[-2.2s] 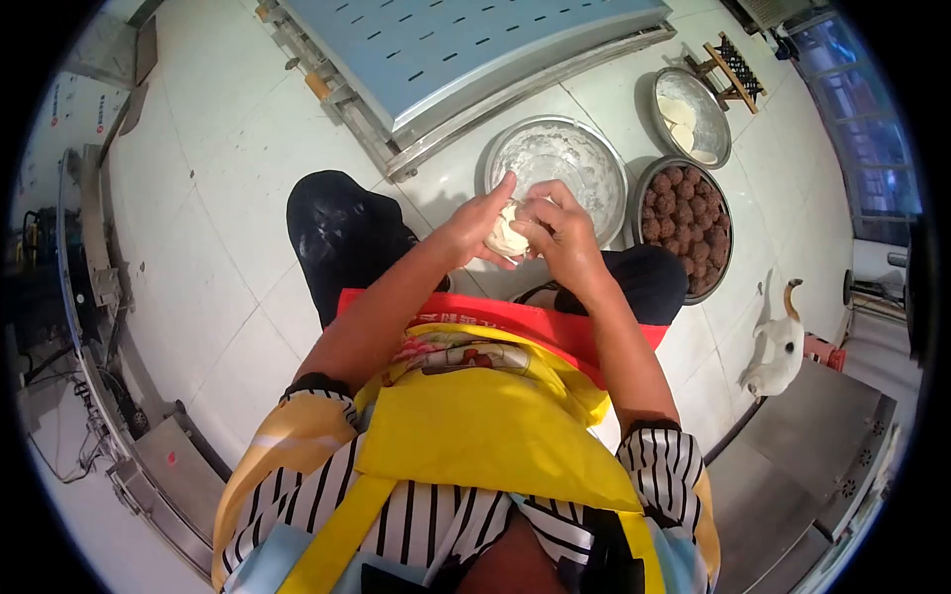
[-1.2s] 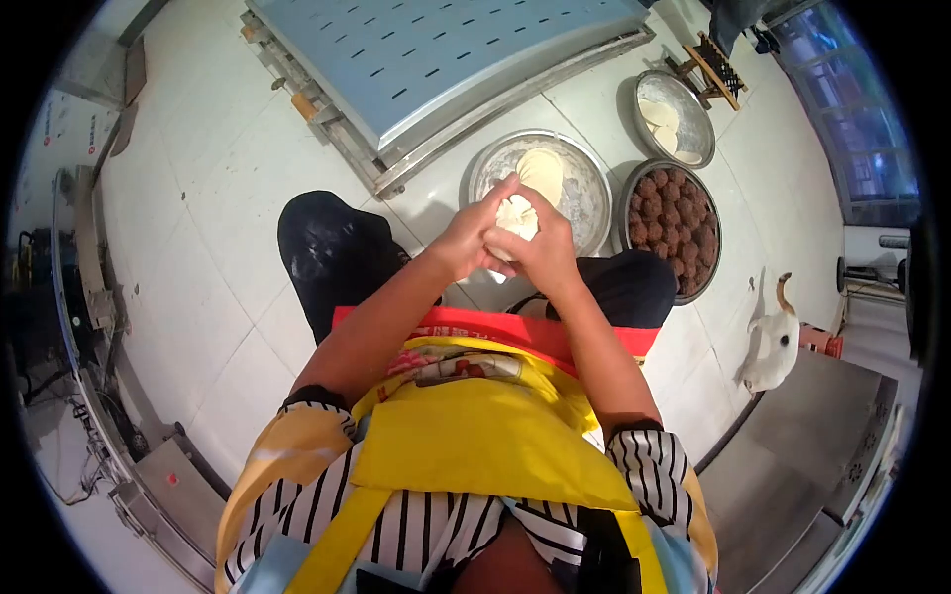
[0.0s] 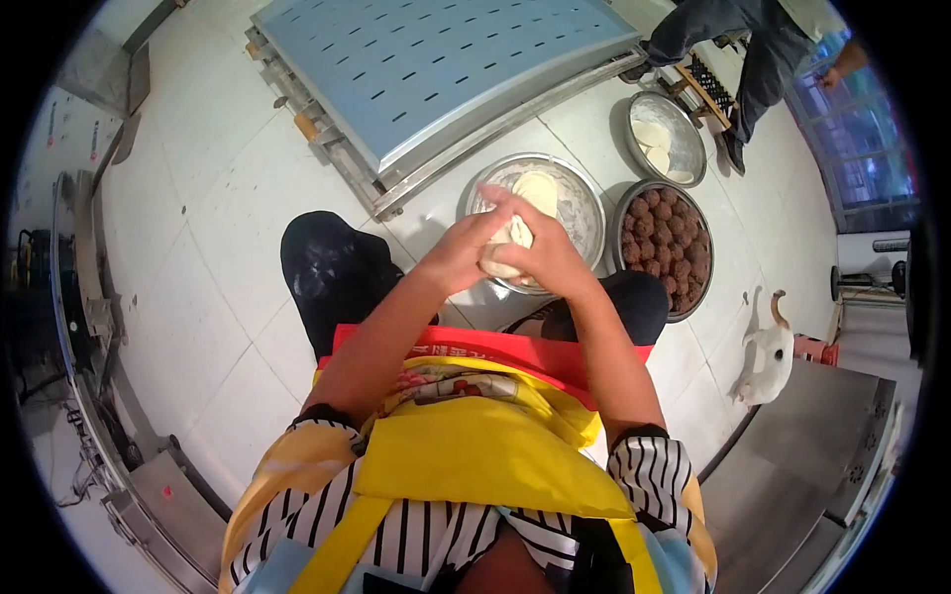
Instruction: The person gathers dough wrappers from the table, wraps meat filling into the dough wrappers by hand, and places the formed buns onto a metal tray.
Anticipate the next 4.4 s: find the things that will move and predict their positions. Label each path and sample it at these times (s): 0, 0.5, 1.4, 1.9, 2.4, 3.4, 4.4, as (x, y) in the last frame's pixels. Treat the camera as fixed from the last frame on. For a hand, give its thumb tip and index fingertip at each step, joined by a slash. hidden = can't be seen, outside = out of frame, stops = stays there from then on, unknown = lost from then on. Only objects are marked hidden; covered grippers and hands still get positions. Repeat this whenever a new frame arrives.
white filled dough bun: (508, 245) (507, 244) (502, 238) (501, 241) (496, 237) (497, 241) (487, 234)
left hand: (497, 194)/(524, 209) (494, 197)/(517, 211) (478, 195)/(507, 203) (483, 202)/(510, 214) (477, 206)/(499, 205) (477, 201)/(503, 205) (471, 192)/(503, 209)
right hand: (494, 222)/(489, 207) (487, 238)/(486, 216) (482, 215)/(485, 213) (484, 226)/(478, 215) (474, 221)/(478, 210) (476, 229)/(476, 212) (500, 214)/(509, 209)

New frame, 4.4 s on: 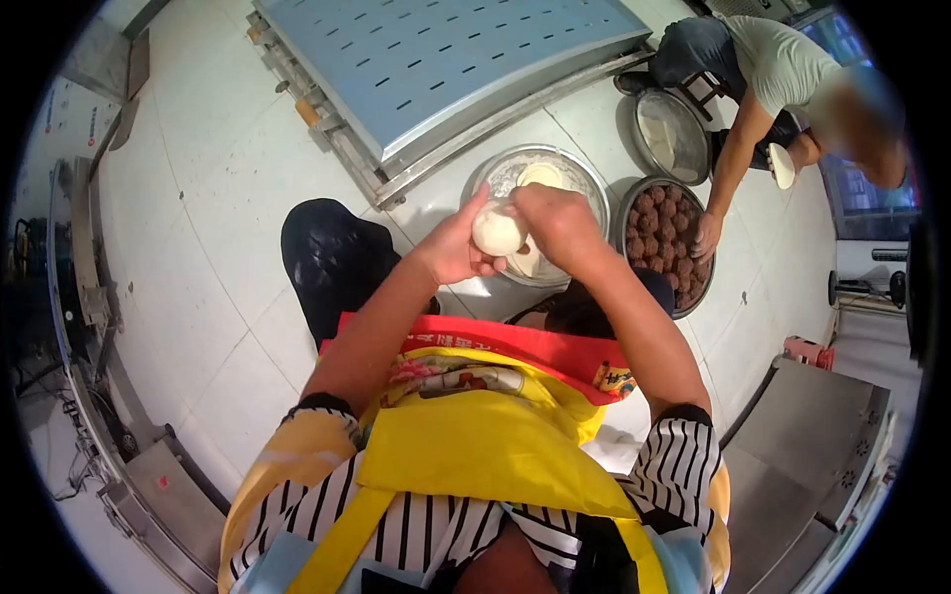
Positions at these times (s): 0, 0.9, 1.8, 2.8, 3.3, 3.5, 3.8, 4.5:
white filled dough bun: (499, 229) (551, 184) (568, 211) (503, 201) (492, 207) (491, 212) (493, 205) (463, 222)
left hand: (483, 184)/(515, 203) (527, 208)/(528, 172) (511, 165)/(552, 190) (480, 145)/(529, 179) (467, 151)/(522, 179) (462, 152)/(522, 179) (464, 156)/(511, 175) (444, 158)/(492, 175)
right hand: (514, 208)/(524, 204) (573, 173)/(565, 181) (514, 233)/(539, 184) (485, 213)/(512, 169) (480, 211)/(501, 163) (469, 220)/(490, 175) (471, 211)/(493, 166) (459, 242)/(467, 169)

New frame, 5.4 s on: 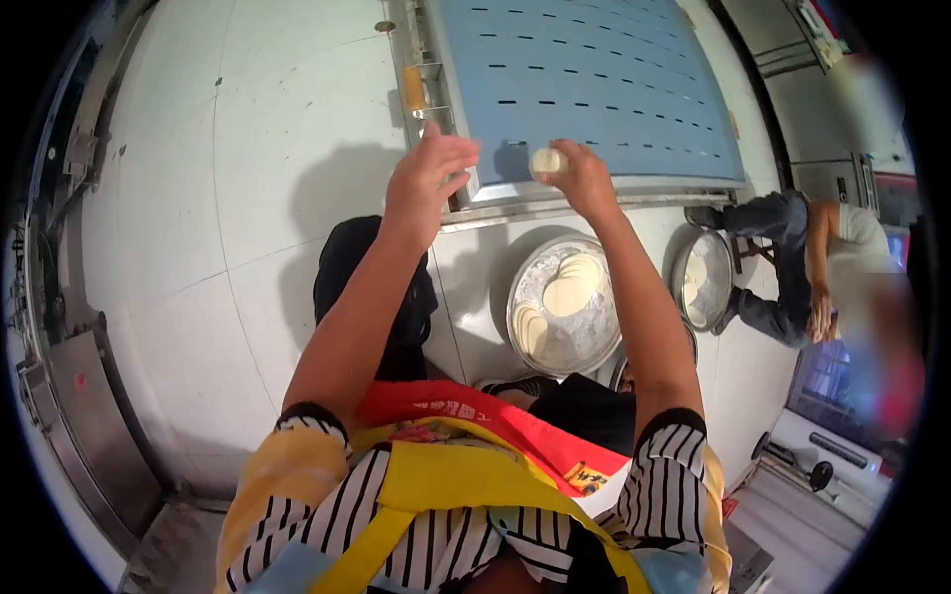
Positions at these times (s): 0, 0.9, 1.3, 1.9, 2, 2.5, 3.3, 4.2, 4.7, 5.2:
white filled dough bun: (547, 162) (510, 139) (511, 135) (517, 136) stops
round white dough wrapper: (539, 336) (539, 336) (539, 336) (539, 336) (539, 336) (539, 336) (535, 331) (564, 343) (644, 318) (621, 344)
left hand: (428, 123)/(469, 147) (412, 140)/(443, 150) (434, 158)/(454, 165) (456, 168)/(472, 175) (460, 168)/(476, 175) (489, 166)/(507, 177) (567, 212)/(571, 218) (578, 235)/(577, 243) (622, 286)/(610, 289) (623, 305)/(640, 324)
right hand: (547, 178)/(554, 148) (518, 151)/(506, 127) (507, 146)/(515, 124) (509, 136)/(537, 101) (505, 141)/(532, 107) (594, 204)/(616, 198) (533, 344)/(540, 338) (578, 351)/(572, 346) (665, 334)/(664, 320) (662, 355)/(678, 343)

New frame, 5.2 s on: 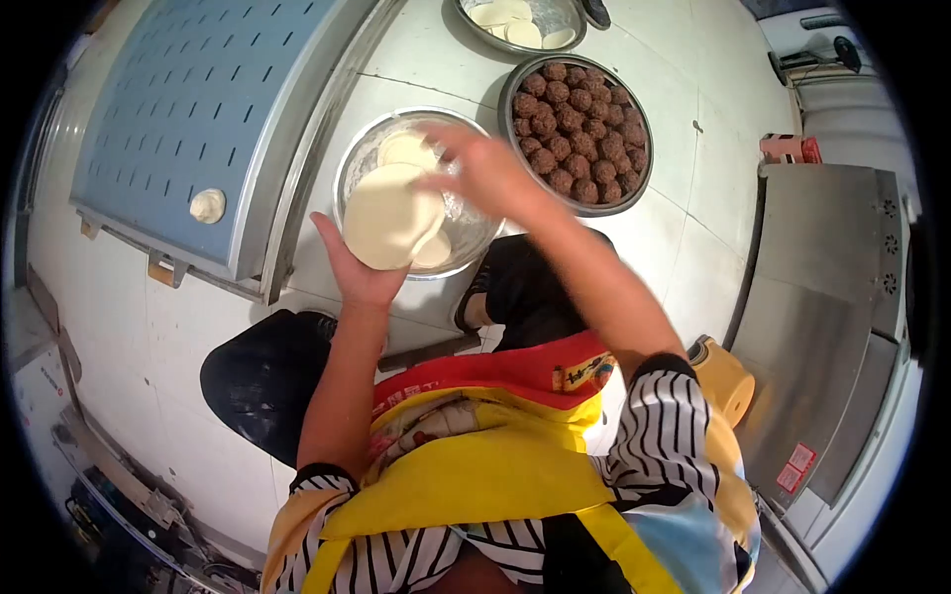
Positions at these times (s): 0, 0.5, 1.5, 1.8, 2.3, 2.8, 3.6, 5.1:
round white dough wrapper: (392, 217) (387, 212) (265, 344) (269, 394) (277, 400) (277, 395) (296, 397) (291, 365)
brown meat filling ball: hidden hidden (306, 295) (305, 337) (314, 338) (310, 330) (329, 338) (323, 316)
left hand: (314, 215)/(376, 181) (330, 212)/(380, 195) (304, 302)/(304, 263) (293, 343)/(304, 302) (304, 337)/(307, 302) (304, 333)/(300, 297) (323, 330)/(316, 298) (310, 316)/(309, 282)
right hand: (435, 167)/(437, 130) (539, 159)/(533, 155) (345, 243)/(341, 223) (318, 290)/(323, 286) (319, 301)/(323, 295) (317, 301)/(315, 293) (328, 322)/(326, 320) (337, 308)/(339, 297)

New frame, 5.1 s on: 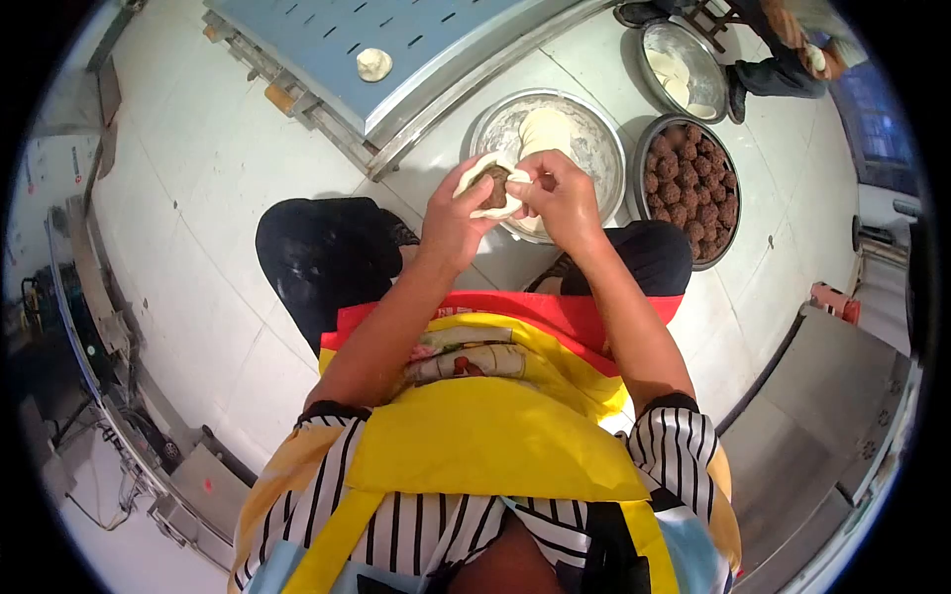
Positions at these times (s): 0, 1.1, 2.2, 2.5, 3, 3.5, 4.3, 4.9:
round white dough wrapper: (493, 187) (495, 193) (487, 202) (490, 185) (477, 207) (474, 216) (472, 218) (482, 202)
left hand: (487, 178)/(490, 156) (481, 169)/(490, 159) (489, 191)/(498, 171) (459, 165)/(487, 151) (445, 158)/(495, 170) (462, 148)/(500, 176) (479, 144)/(497, 190) (469, 154)/(501, 174)
right hand: (515, 185)/(520, 179) (507, 181)/(515, 174) (497, 202)/(497, 192) (505, 180)/(510, 176) (484, 201)/(487, 196) (483, 203)/(484, 199) (468, 224)/(476, 207) (461, 220)/(489, 159)

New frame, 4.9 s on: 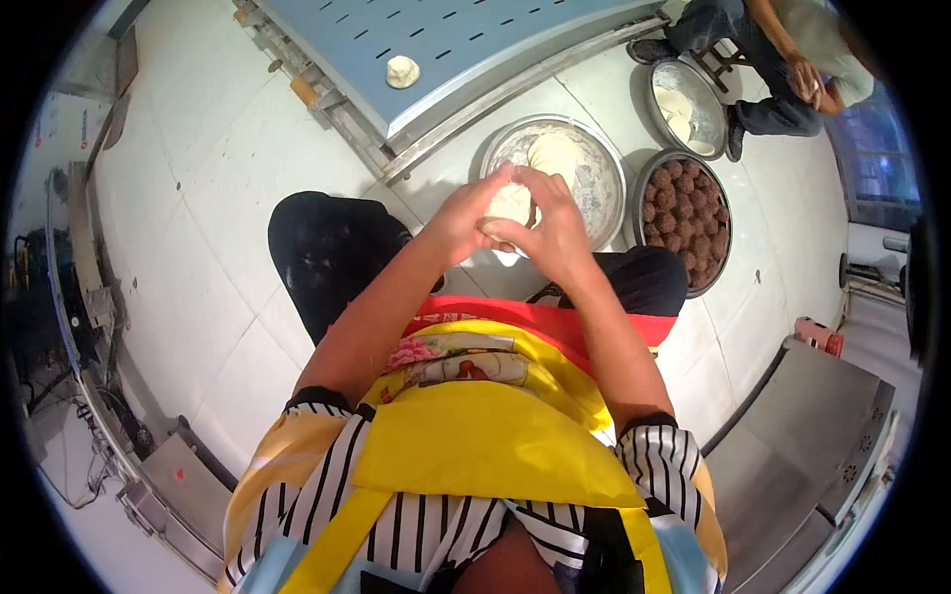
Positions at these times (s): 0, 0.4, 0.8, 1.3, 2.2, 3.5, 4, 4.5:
round white dough wrapper: (508, 209) (528, 216) (541, 216) (527, 208) (525, 208) (512, 207) (503, 220) (507, 209)
left hand: (502, 163)/(524, 187) (526, 166)/(553, 201) (531, 147)/(563, 186) (515, 142)/(542, 166) (496, 158)/(527, 163) (487, 157)/(520, 168) (489, 164)/(517, 175) (484, 168)/(517, 177)
right hand: (490, 222)/(519, 170) (502, 225)/(523, 180) (521, 211)/(522, 193) (503, 200)/(512, 169) (497, 193)/(500, 182) (487, 195)/(487, 164) (482, 202)/(477, 190) (480, 203)/(480, 183)

